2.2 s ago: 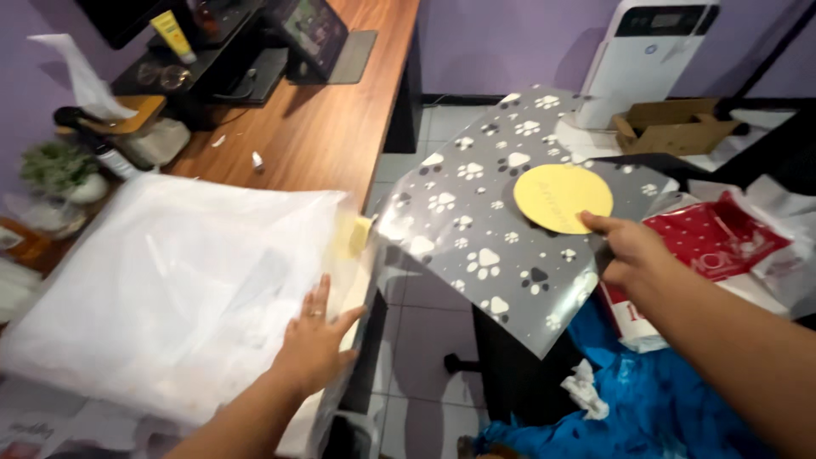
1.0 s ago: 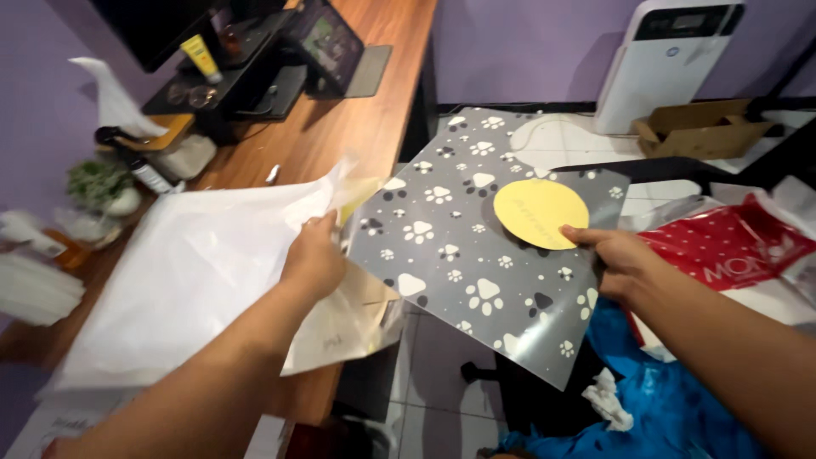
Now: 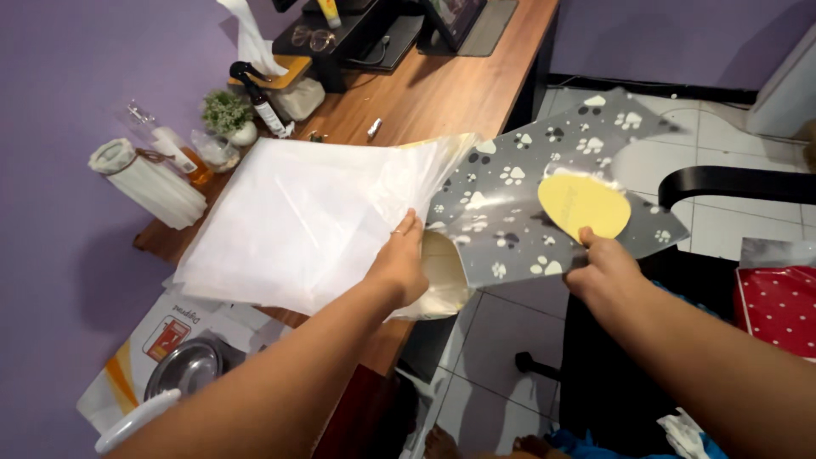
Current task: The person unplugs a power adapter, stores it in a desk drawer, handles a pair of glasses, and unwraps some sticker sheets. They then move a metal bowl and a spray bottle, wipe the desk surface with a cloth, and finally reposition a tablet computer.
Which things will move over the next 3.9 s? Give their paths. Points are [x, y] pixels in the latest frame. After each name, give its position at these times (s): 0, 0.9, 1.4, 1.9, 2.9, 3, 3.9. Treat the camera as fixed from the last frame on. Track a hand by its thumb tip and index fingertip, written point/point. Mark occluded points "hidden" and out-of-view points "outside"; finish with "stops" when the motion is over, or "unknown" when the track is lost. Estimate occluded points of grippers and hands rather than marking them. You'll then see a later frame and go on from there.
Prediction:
gray paw-print sheet: [548, 198] [538, 179] [537, 215] [525, 197] [539, 173] [527, 167] [528, 202]
yellow paper circle: [584, 207] [535, 214] [458, 251] [461, 276] [438, 221] [412, 212] hidden
large white plastic bag: [325, 223] [328, 225] [321, 224] [306, 226] [307, 220] [312, 220] [334, 229]
left hand: [408, 271]/[414, 219] [448, 253]/[428, 201] [450, 264]/[438, 210] [443, 285]/[417, 246] [424, 254]/[428, 194] [430, 256]/[435, 194] [465, 261]/[475, 198]
right hand: [584, 226]/[582, 230] [539, 234]/[554, 248] [449, 274]/[454, 281] [595, 235]/[578, 243] [506, 242]/[514, 252] [483, 231]/[485, 240] [424, 226]/[414, 243]

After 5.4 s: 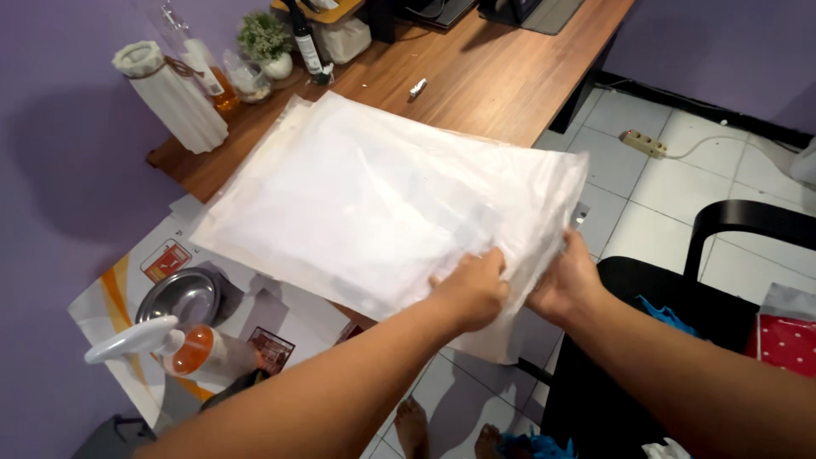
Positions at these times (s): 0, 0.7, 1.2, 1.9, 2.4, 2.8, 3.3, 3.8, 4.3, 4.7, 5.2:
gray paw-print sheet: [580, 214] [566, 222] [566, 213] [576, 208] [635, 269] [651, 292] [777, 327] [793, 306] hidden hidden hidden
large white plastic bag: [395, 210] [393, 221] [396, 211] [420, 199] [461, 211] [492, 198] [626, 186] [631, 173] [510, 181] [455, 184] [473, 179]
spray bottle of orange liquid: [198, 352] [198, 352] [198, 352] [198, 352] [169, 342] [102, 295] [266, 169] [300, 158] stops
metal bowl: [180, 303] [180, 303] [180, 303] [180, 303] [180, 303] [180, 303] [180, 303] [180, 303] [180, 303] [181, 301] [181, 283]
left hand: [508, 286]/[497, 273] [402, 245]/[367, 199] [386, 225]/[355, 193] [81, 347]/[11, 383] [207, 346]/[151, 326] [165, 291]/[95, 266] [310, 170]/[270, 142] [332, 180]/[281, 136] [152, 252]/[139, 239] [160, 318]/[156, 330] [177, 306]/[180, 313]
right hand: [555, 228]/[519, 232] [516, 230]/[502, 249] [507, 273]/[494, 278] [531, 274]/[520, 277] [558, 317]/[541, 313] [547, 335]/[542, 322] [604, 349]/[603, 312] [643, 281]/[629, 264] [521, 314]/[512, 306] [485, 310]/[480, 310] [513, 310]/[515, 311]

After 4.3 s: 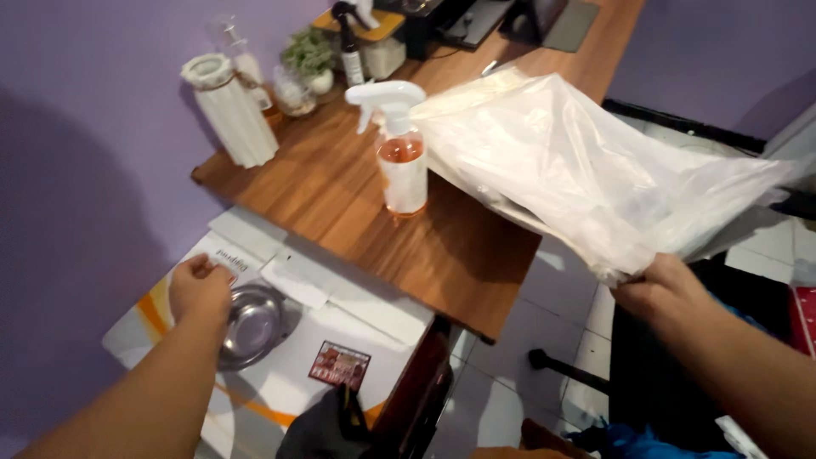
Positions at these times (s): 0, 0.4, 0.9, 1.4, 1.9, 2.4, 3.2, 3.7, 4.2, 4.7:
gray paw-print sheet: hidden hidden hidden hidden [739, 233] hidden hidden outside [656, 366] [515, 361]
large white plastic bag: [593, 172] [568, 171] [561, 171] [576, 176] [569, 185] [564, 177] [784, 253] [799, 360] [443, 357] [349, 331]
metal bowl: [249, 325] [239, 323] [249, 300] [301, 186] [341, 190] stops
gray and yellow cloth: [329, 430] [329, 430] [329, 430] [329, 430] [329, 430] [329, 430] [471, 435] outside outside outside
left hand: [224, 269]/[205, 257] [220, 343]/[211, 357] [239, 327]/[237, 336] [287, 208]/[291, 211] [328, 209]/[331, 209] [347, 330]/[320, 327] [416, 360]/[449, 351] outside outside outside
right hand: [618, 295]/[606, 290] [618, 285]/[607, 287] [624, 288]/[621, 290] [628, 259]/[614, 259] [615, 262]/[602, 254] [619, 310]/[609, 310] outside outside [586, 444]/[549, 433] [459, 432]/[439, 425]

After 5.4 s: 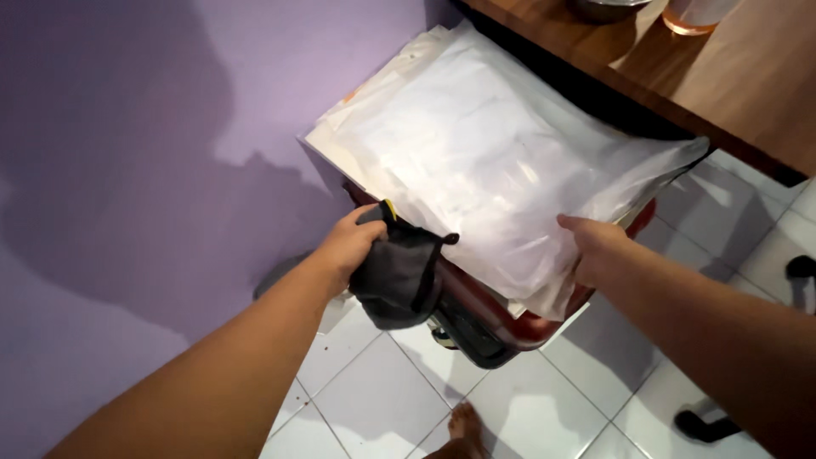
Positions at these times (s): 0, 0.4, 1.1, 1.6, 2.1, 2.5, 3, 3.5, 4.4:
metal bowl: [609, 6] [609, 6] [609, 6] [588, 12] [512, 30] [419, 104] [424, 132] [429, 126] [429, 126]
gray and yellow cloth: [399, 268] [402, 260] [570, 143] [741, 116] [683, 118] [652, 126] [715, 129] [758, 158] outside
left hand: [384, 232]/[393, 209] [373, 229]/[378, 209] [597, 40]/[594, 49] [556, 23]/[512, 37] [488, 53]/[483, 53] [408, 124]/[396, 131] [434, 139]/[430, 153] outside outside
right hand: [559, 218]/[557, 236] [575, 201]/[586, 220] [590, 95]/[594, 66] outside/[793, 57] [754, 53]/[723, 62] [719, 66]/[684, 74] [805, 76]/[755, 79] outside outside

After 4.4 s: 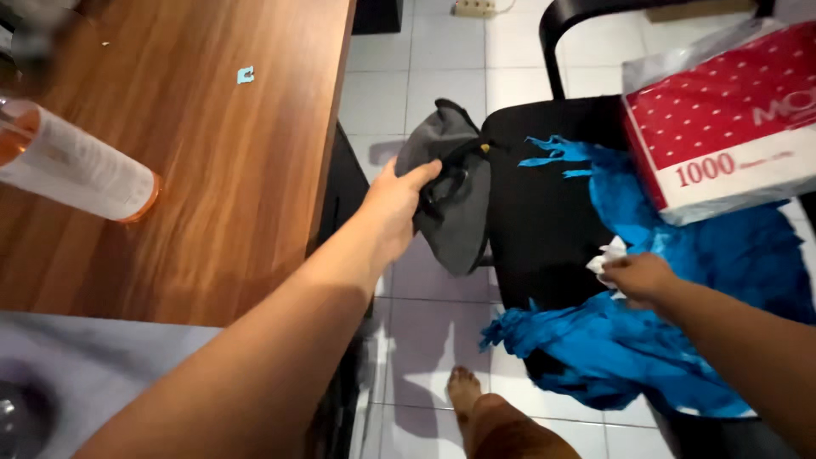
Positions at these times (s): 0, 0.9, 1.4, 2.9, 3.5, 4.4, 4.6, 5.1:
gray and yellow cloth: [449, 185] [114, 126] [143, 35] outside outside [92, 26] [87, 42] [48, 69]
crumpled white tissue: [609, 264] hidden hidden hidden [130, 49] [125, 124] [132, 134] [147, 141]
small silver tube: outside outside outside outside [91, 6] [65, 84] [66, 91] [81, 98]
dark green binder clip: hidden hidden hidden outside outside outside outside [46, 69]
small white paper scrap: hidden hidden hidden outside outside outside outside [34, 40]
left hand: [437, 161]/[433, 152] [40, 88]/[92, 81] outside/[95, 24] outside [109, 17]/[103, 31] [90, 97]/[80, 115] [92, 105]/[93, 125] [110, 113]/[111, 133]
right hand: [604, 277]/[602, 274] [212, 46]/[210, 66] outside/[109, 22] outside outside [105, 13]/[55, 14] [90, 30]/[48, 32] [61, 49]/[43, 59]

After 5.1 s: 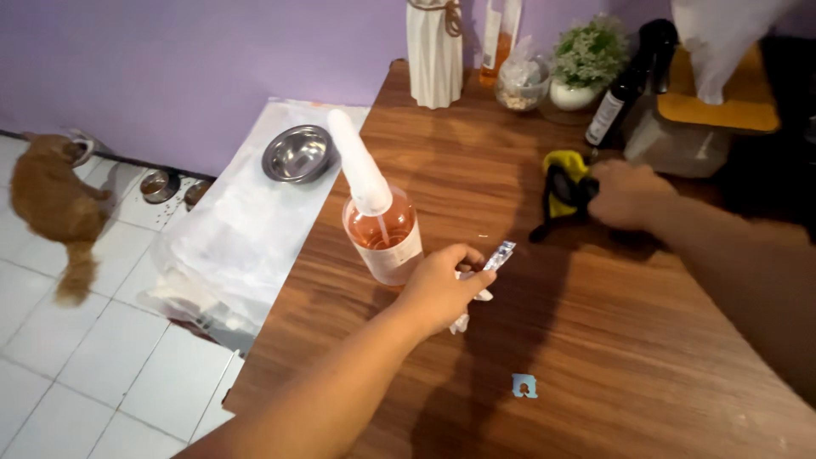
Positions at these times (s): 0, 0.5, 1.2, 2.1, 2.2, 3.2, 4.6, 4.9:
spray bottle of orange liquid: [381, 223] [381, 223] [381, 223] [381, 223] [381, 223] [381, 223] [282, 218] [277, 206]
gray and yellow cloth: [576, 191] [640, 202] [525, 179] [595, 308] [623, 296] outside [523, 329] [629, 336]
crumpled white tissue: [467, 306] [469, 306] [442, 334] [443, 339] [438, 343] [425, 341] stops
small silver tube: [498, 258] [502, 256] [471, 277] [491, 309] [484, 294] stops
dark green binder clip: [549, 211] [520, 277] [521, 293] [502, 332] [487, 349] stops
small white paper scrap: [582, 198] [566, 249] [551, 311] [533, 360] [539, 389] stops
left hand: [491, 277]/[480, 270] [495, 274]/[485, 266] [463, 303]/[459, 298] [473, 307]/[467, 307] [465, 305]/[463, 308] [408, 301]/[397, 293] [328, 247]/[298, 188] [323, 238]/[293, 176]
right hand: [598, 202]/[590, 184] [650, 201]/[637, 182] [533, 186]/[501, 159] [609, 320]/[613, 281] [656, 321]/[662, 298] outside [529, 311]/[567, 296] [618, 315]/[663, 308]

